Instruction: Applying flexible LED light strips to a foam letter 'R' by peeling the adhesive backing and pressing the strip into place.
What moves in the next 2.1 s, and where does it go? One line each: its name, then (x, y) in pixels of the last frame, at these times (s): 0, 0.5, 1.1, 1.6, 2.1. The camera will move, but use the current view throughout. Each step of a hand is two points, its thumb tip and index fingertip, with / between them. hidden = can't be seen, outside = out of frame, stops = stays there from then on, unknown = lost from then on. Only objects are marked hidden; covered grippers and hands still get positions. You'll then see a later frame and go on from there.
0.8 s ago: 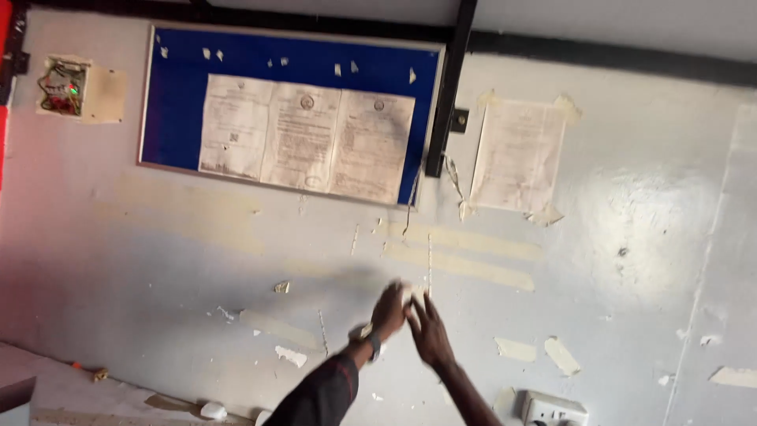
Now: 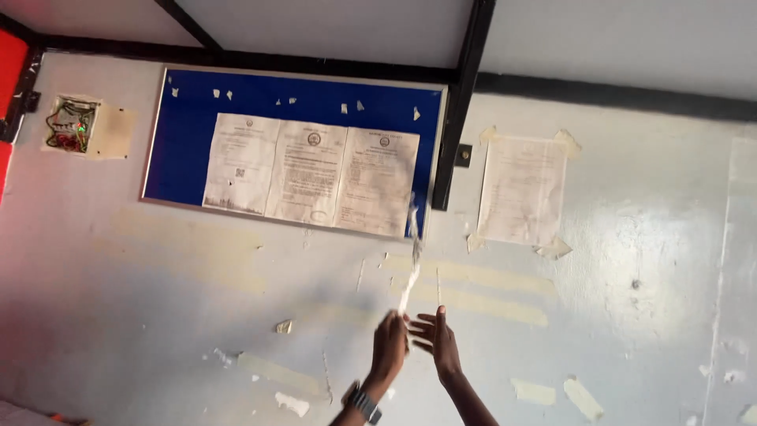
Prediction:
crumpled strip of masking tape: (413, 272) outside outside outside outside
left hand: (399, 315)/(409, 326) outside outside outside outside
right hand: (444, 308)/(415, 317) outside outside outside outside

